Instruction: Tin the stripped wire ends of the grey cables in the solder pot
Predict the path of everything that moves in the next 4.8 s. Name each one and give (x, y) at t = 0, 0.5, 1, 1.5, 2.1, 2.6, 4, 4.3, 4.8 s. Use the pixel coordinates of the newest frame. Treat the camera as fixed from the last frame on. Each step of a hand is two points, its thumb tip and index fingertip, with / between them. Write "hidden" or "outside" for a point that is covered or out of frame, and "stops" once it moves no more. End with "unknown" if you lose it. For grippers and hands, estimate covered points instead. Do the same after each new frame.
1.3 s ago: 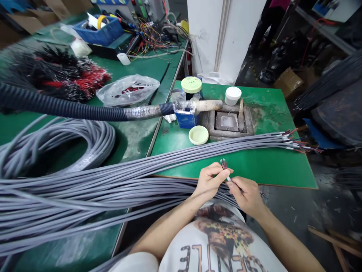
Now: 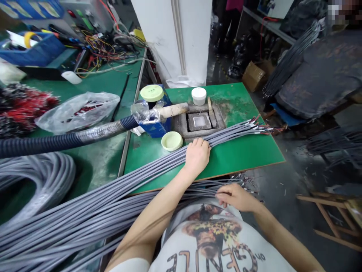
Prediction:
grey cable with stripped ends: hidden (217, 147) (227, 158) (207, 166) (205, 166) (204, 167) (203, 156) (191, 152) (206, 166)
left hand: (211, 148)/(208, 149) (214, 151)/(214, 149) (216, 177)/(217, 169) (201, 165)/(200, 167) (190, 161)/(190, 161) (189, 156)/(188, 154) (194, 159)/(195, 161) (184, 157)/(185, 159) (182, 162)/(184, 163)
right hand: (219, 196)/(218, 203) (214, 182)/(210, 184) (227, 166)/(221, 164) (210, 172)/(210, 177) (209, 171)/(206, 174) (207, 171)/(206, 176) (197, 159)/(196, 155) (185, 155)/(185, 156) (170, 137)/(175, 140)

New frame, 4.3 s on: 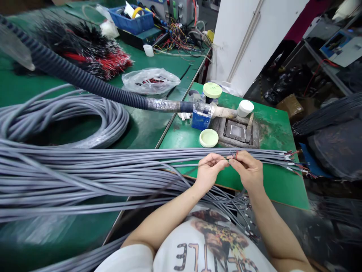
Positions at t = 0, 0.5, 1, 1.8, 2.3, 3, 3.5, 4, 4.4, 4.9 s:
grey cable with stripped ends: (236, 159) (240, 178) (241, 176) (253, 171) (253, 172) (239, 177) (250, 170) (252, 174) stops
left hand: (227, 161)/(224, 163) (220, 164)/(219, 165) (221, 168)/(222, 169) stops
right hand: (230, 160)/(228, 161) (215, 136)/(216, 140) (212, 135)/(213, 138) (246, 130)/(246, 133) (244, 131)/(244, 133) (212, 134)/(211, 137) (239, 126)/(240, 129) (243, 130)/(244, 132) (242, 131)/(243, 133) (241, 133)/(243, 137)

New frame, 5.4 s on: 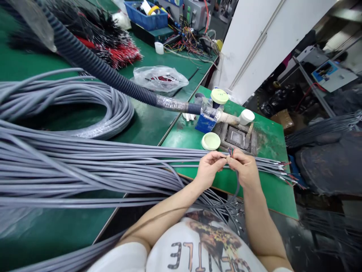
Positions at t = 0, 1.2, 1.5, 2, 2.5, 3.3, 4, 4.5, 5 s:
grey cable with stripped ends: (238, 185) (235, 185) (234, 186) (231, 189) (232, 189) (230, 187) (229, 181) (264, 165) (253, 155)
left hand: (226, 159)/(225, 157) (234, 173)/(234, 174) (234, 176)/(235, 176) (231, 176)/(231, 179) (232, 176)/(231, 178) (227, 172)/(226, 176) (218, 157)/(221, 161) (229, 196)/(233, 194) (237, 207)/(238, 203)
right hand: (227, 158)/(229, 167) (234, 164)/(235, 166) (231, 163)/(230, 165) (250, 150)/(250, 152) (228, 157)/(227, 162) (231, 163)/(230, 165) (220, 175)/(217, 166) (242, 142)/(236, 140) (224, 124)/(222, 128)

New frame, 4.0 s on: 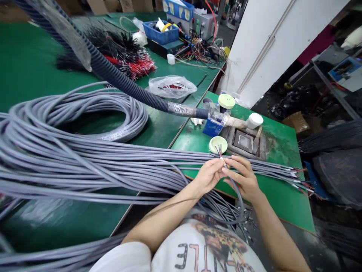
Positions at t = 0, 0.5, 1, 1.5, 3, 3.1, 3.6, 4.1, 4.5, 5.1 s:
grey cable with stripped ends: (235, 185) (271, 170) (261, 159) (252, 158) (260, 154) (266, 156) (262, 210) (247, 193) (244, 194) (249, 201)
left hand: (224, 161)/(227, 165) (234, 200)/(239, 198) (244, 213)/(245, 209) (241, 202)/(241, 202) (240, 202)/(243, 202) (238, 215)/(246, 215) (241, 177)/(246, 177) (243, 177)/(244, 179) (239, 174)/(243, 181) (246, 179)/(247, 190)
right hand: (227, 179)/(223, 170) (248, 146)/(242, 144) (230, 128)/(228, 132) (223, 128)/(224, 132) (252, 128)/(251, 131) (255, 128)/(253, 131) (250, 190)/(247, 186) (244, 200)/(243, 195) (243, 202)/(240, 197) (248, 212)/(243, 205)

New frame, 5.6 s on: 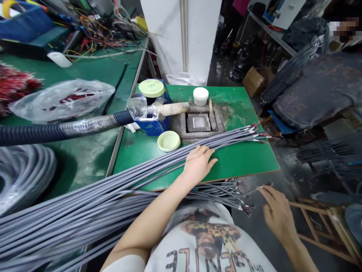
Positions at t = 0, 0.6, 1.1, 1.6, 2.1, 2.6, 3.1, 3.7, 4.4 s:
grey cable with stripped ends: hidden (234, 157) (234, 159) (233, 163) (233, 169) (235, 168) (235, 168) (238, 167) (239, 192)
left hand: (218, 160)/(217, 152) (226, 165)/(230, 159) (227, 156)/(228, 153) (239, 162)/(231, 164) (228, 154)/(228, 155) (229, 156)/(226, 159) (222, 161)/(221, 164) (225, 165)/(224, 168) (200, 162)/(200, 160)
right hand: (264, 201)/(256, 189) (263, 148)/(254, 144) (233, 167)/(226, 166) (232, 167)/(231, 173) (232, 170)/(227, 175) (228, 170)/(228, 165) (229, 165)/(222, 163) (233, 166)/(232, 167) (210, 147)/(211, 152)

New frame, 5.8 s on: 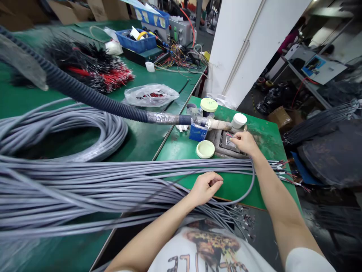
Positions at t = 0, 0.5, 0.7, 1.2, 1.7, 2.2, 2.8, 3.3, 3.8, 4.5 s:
grey cable with stripped ends: (252, 180) (250, 178) (250, 177) (245, 189) (245, 189) (251, 176) (252, 183) (249, 200) (237, 177) (243, 180)
left hand: (222, 182)/(224, 183) (222, 182)/(223, 182) (221, 181)/(222, 182) (222, 182)/(223, 183) (221, 182)/(223, 183) (221, 181)/(223, 183) (223, 175)/(223, 173) (227, 162)/(227, 165) (235, 174)/(240, 172) (242, 182)/(242, 183)
right hand: (231, 139)/(233, 143) (237, 140)/(238, 143) (237, 140)/(238, 143) (214, 143)/(216, 146) (218, 141)/(220, 144) (237, 140)/(238, 143) (235, 146)/(237, 152) (231, 171)/(230, 172) (237, 178)/(233, 181) (242, 172)/(241, 174)

